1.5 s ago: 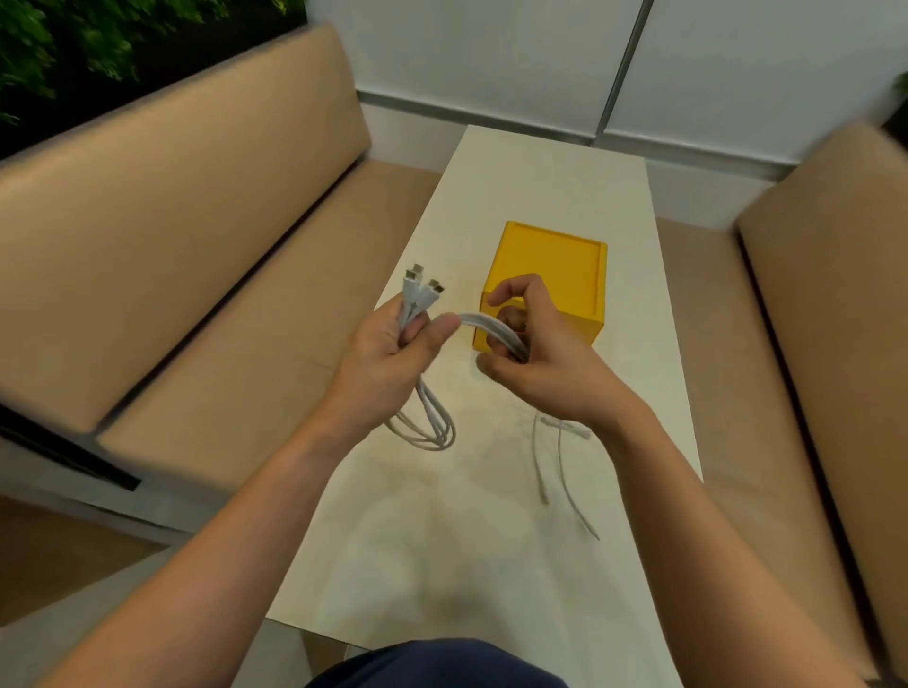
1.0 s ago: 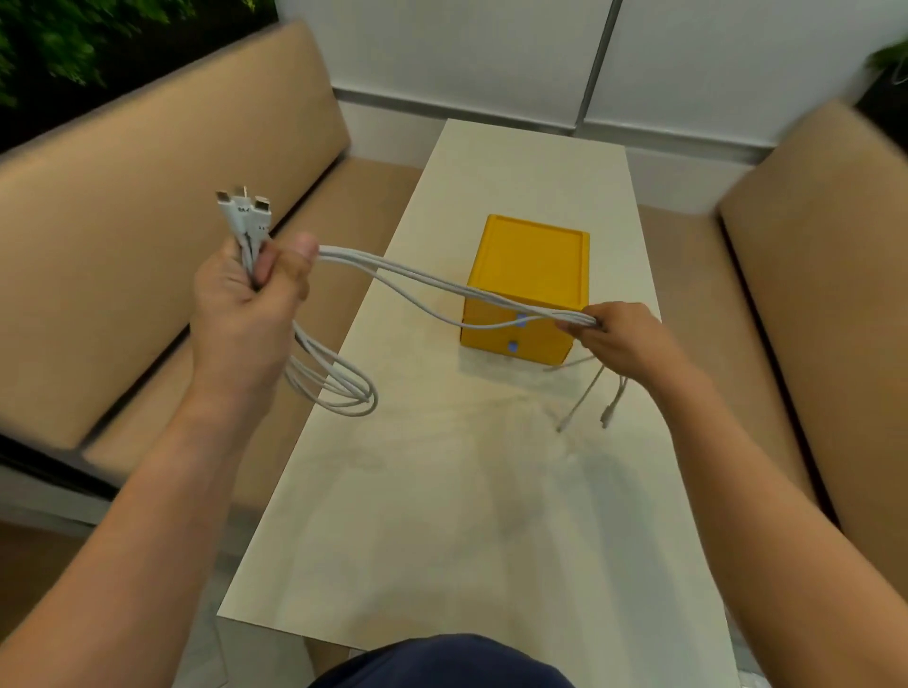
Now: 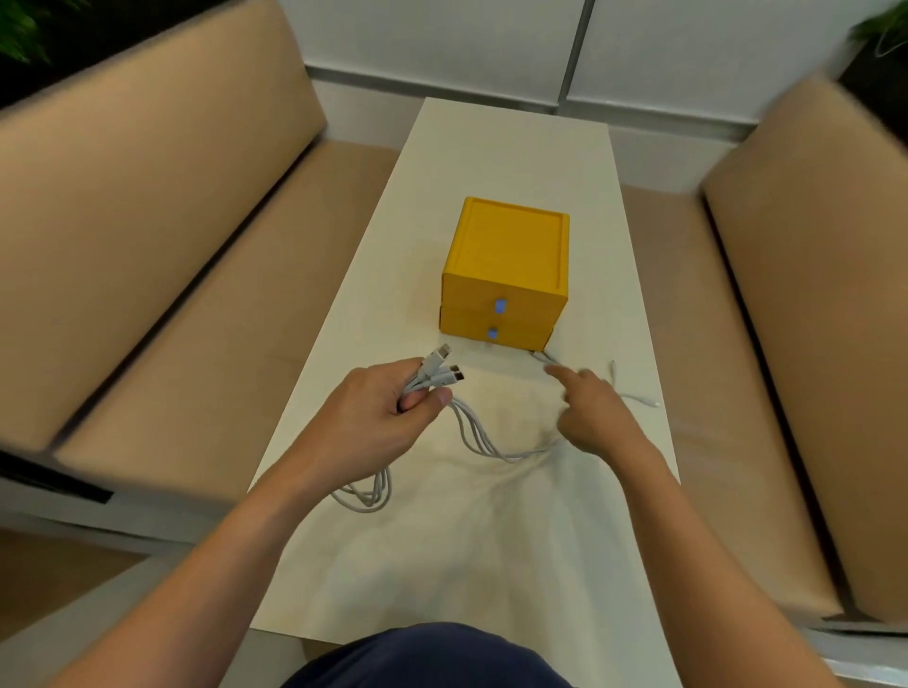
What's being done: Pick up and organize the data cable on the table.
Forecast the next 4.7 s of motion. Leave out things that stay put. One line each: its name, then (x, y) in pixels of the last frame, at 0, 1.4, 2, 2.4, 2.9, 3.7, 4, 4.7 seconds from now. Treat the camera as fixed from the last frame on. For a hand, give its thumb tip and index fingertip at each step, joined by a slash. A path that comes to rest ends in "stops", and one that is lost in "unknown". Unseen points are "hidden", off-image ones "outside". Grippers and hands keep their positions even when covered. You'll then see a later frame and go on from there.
bundle of white data cables: (475, 433) (494, 411) (498, 466) (435, 591) (338, 582) (280, 537) (275, 536) (231, 494)
left hand: (443, 391)/(395, 406) (443, 422)/(395, 439) (452, 459)/(405, 465) (408, 387)/(401, 418) (310, 318)/(333, 352) (263, 333)/(295, 326) (285, 343)/(309, 350) (263, 330)/(303, 319)
right hand: (571, 407)/(548, 368) (562, 360)/(579, 365) (553, 467)/(559, 468) (491, 385)/(488, 344) (314, 394)/(331, 377) (282, 389)/(275, 427) (276, 399)/(274, 430) (273, 306)/(258, 302)

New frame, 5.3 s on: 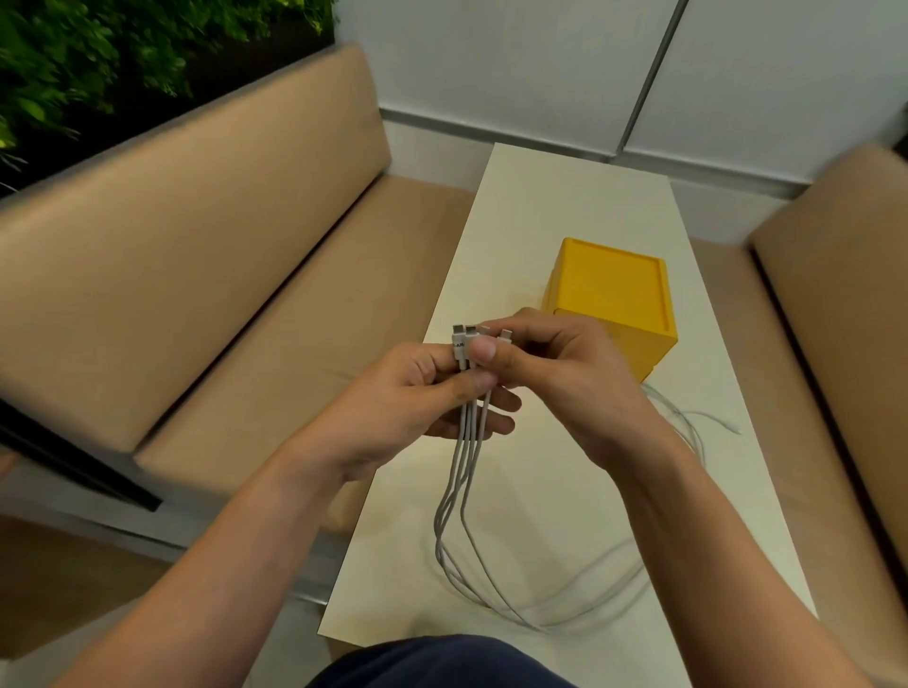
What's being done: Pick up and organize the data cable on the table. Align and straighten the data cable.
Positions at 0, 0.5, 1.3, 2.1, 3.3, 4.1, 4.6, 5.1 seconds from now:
bundle of white data cables: (447, 514) (456, 498) (453, 498) (453, 487) (507, 491) (556, 500) (563, 491) (565, 489)
left hand: (491, 372)/(512, 372) (483, 344)/(509, 345) (483, 346)/(511, 345) (486, 341)/(511, 343) (446, 307)/(458, 304) (467, 314)/(472, 328) (462, 295)/(493, 308) (481, 348)/(480, 327)
right hand: (475, 341)/(468, 335) (481, 316)/(478, 319) (477, 319)/(474, 306) (491, 318)/(482, 292) (483, 358)/(471, 393) (524, 359)/(516, 394) (555, 361)/(538, 386) (542, 350)/(534, 384)

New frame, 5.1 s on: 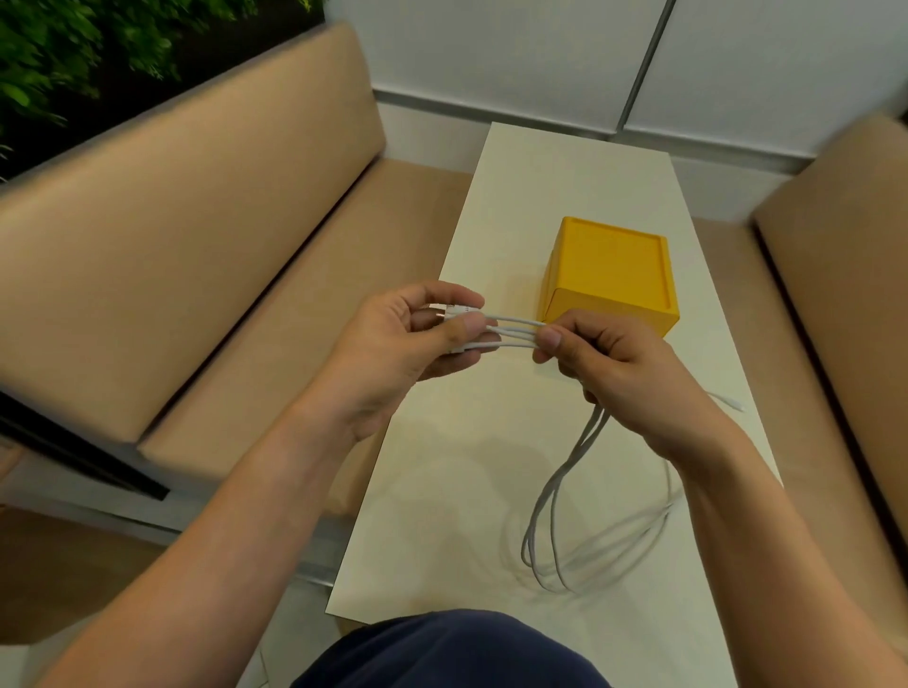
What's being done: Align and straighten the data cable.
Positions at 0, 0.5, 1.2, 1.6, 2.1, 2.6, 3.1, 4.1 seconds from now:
bundle of white data cables: (567, 465) (568, 459) (566, 465) (564, 469) (562, 468) (579, 474) (595, 483) (636, 488)
left hand: (481, 326)/(479, 305) (465, 322)/(467, 272) (470, 312)/(476, 264) (469, 319)/(475, 284) (466, 320)/(467, 298) (508, 337)/(500, 335) (527, 357)/(528, 387) (522, 370)/(523, 386)
right hand: (543, 327)/(535, 361) (545, 329)/(533, 360) (544, 338)/(516, 367) (536, 338)/(515, 374) (528, 344)/(514, 373) (541, 347)/(536, 375) (548, 356)/(545, 384) (573, 360)/(579, 379)

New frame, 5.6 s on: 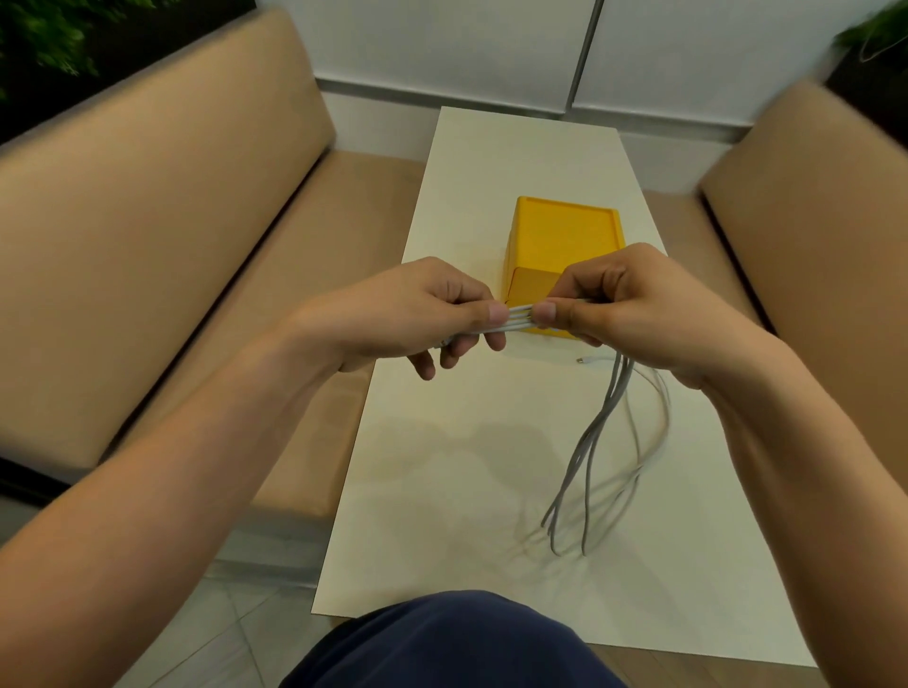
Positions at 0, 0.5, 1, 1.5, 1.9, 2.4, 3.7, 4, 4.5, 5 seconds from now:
bundle of white data cables: (596, 426) (628, 438) (594, 421) (651, 426) (671, 414) (671, 411) (659, 426) (676, 434) (681, 443) (661, 441)
left hand: (506, 308)/(497, 348) (491, 335)/(473, 357) (482, 339)/(468, 371) (528, 330)/(518, 360) (562, 310)/(553, 345) (566, 327)/(550, 366) (552, 341)/(541, 373) (553, 341)/(539, 374) (534, 334)/(523, 366) (504, 339)/(496, 369)
right hand: (534, 305)/(556, 333) (536, 328)/(550, 354) (522, 301)/(547, 345) (572, 332)/(602, 364) (604, 317)/(624, 351) (603, 310)/(622, 347) (596, 358)/(590, 373) (588, 363)/(588, 376) (593, 348)/(587, 381) (577, 316)/(595, 386)

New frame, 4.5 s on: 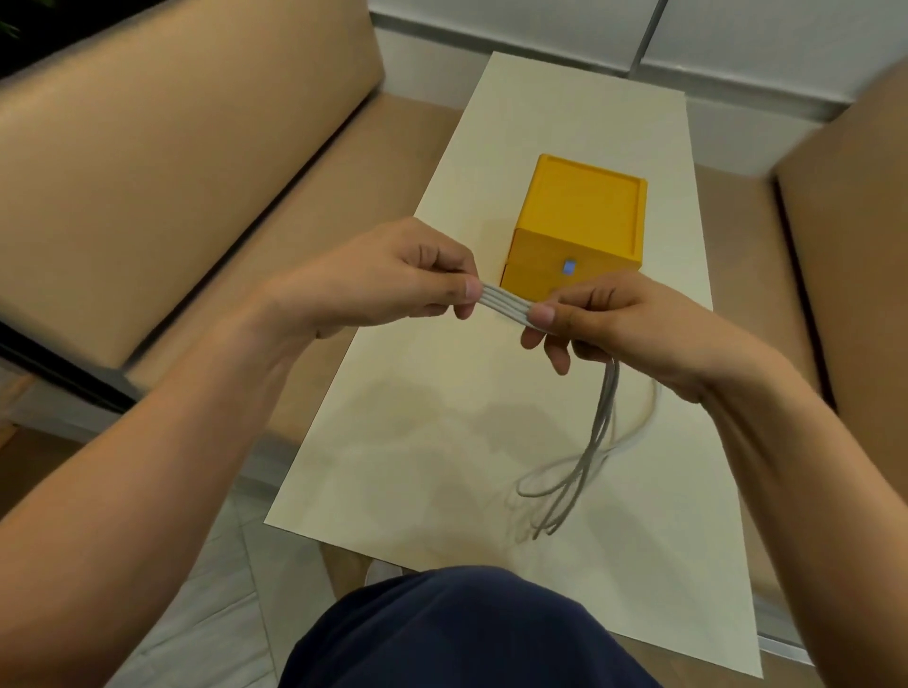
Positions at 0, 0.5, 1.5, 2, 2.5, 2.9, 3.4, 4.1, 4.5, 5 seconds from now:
bundle of white data cables: (603, 418) (583, 413) (531, 414) (550, 412) (536, 408) (556, 407) (551, 409) (538, 399) (554, 401) (546, 379)
left hand: (476, 287)/(458, 317) (452, 290)/(438, 318) (418, 330)/(397, 366) (436, 313)/(430, 343) (413, 300)/(405, 324) (401, 290)/(395, 317) (392, 327)/(377, 351) (407, 314)/(400, 334) (459, 307)/(450, 330) (447, 292)/(436, 319)
right hand: (532, 309)/(524, 343) (517, 272)/(532, 349) (527, 251)/(539, 304) (525, 260)/(540, 312) (460, 312)/(475, 327) (467, 308)/(465, 343) (450, 317)/(445, 326) (453, 308)/(458, 333) (471, 305)/(474, 327) (479, 299)/(487, 317)

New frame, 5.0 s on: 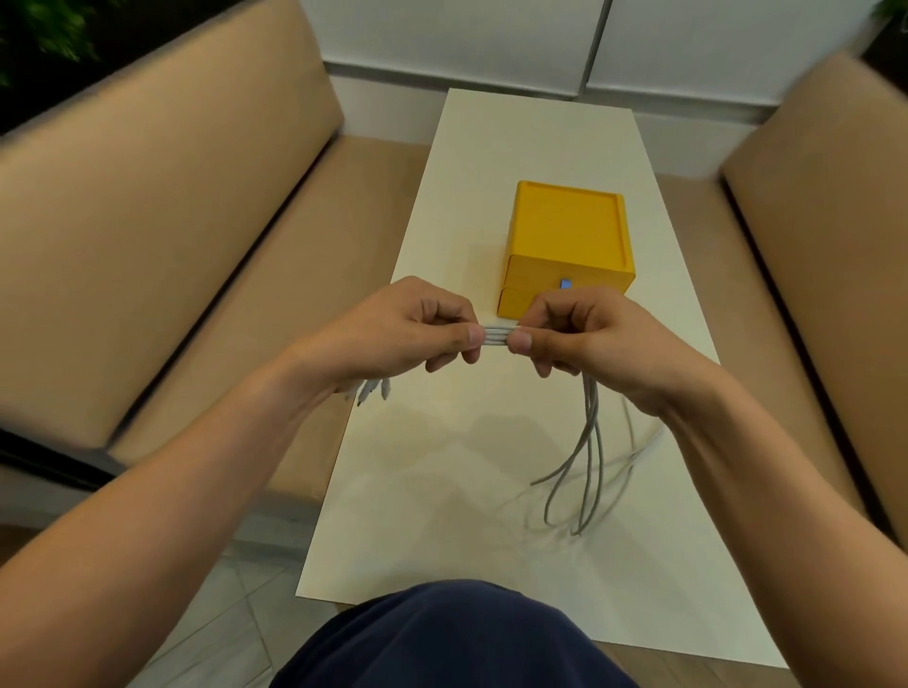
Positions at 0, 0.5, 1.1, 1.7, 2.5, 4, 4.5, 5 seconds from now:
bundle of white data cables: (590, 407) (595, 421) (567, 405) (596, 416) (626, 405) (581, 400) (589, 404) (615, 418)
left hand: (474, 331)/(467, 360) (466, 347)/(459, 376) (465, 340)/(450, 369) (454, 323)/(443, 353) (459, 332)/(451, 363) (480, 320)/(475, 353) (470, 329)/(462, 362) (480, 343)/(470, 375)
right hand: (510, 335)/(521, 352) (495, 341)/(516, 366) (509, 361)/(514, 351) (524, 339)/(503, 373) (524, 317)/(541, 340) (496, 314)/(496, 344) (502, 349)/(518, 344) (526, 334)/(525, 373)

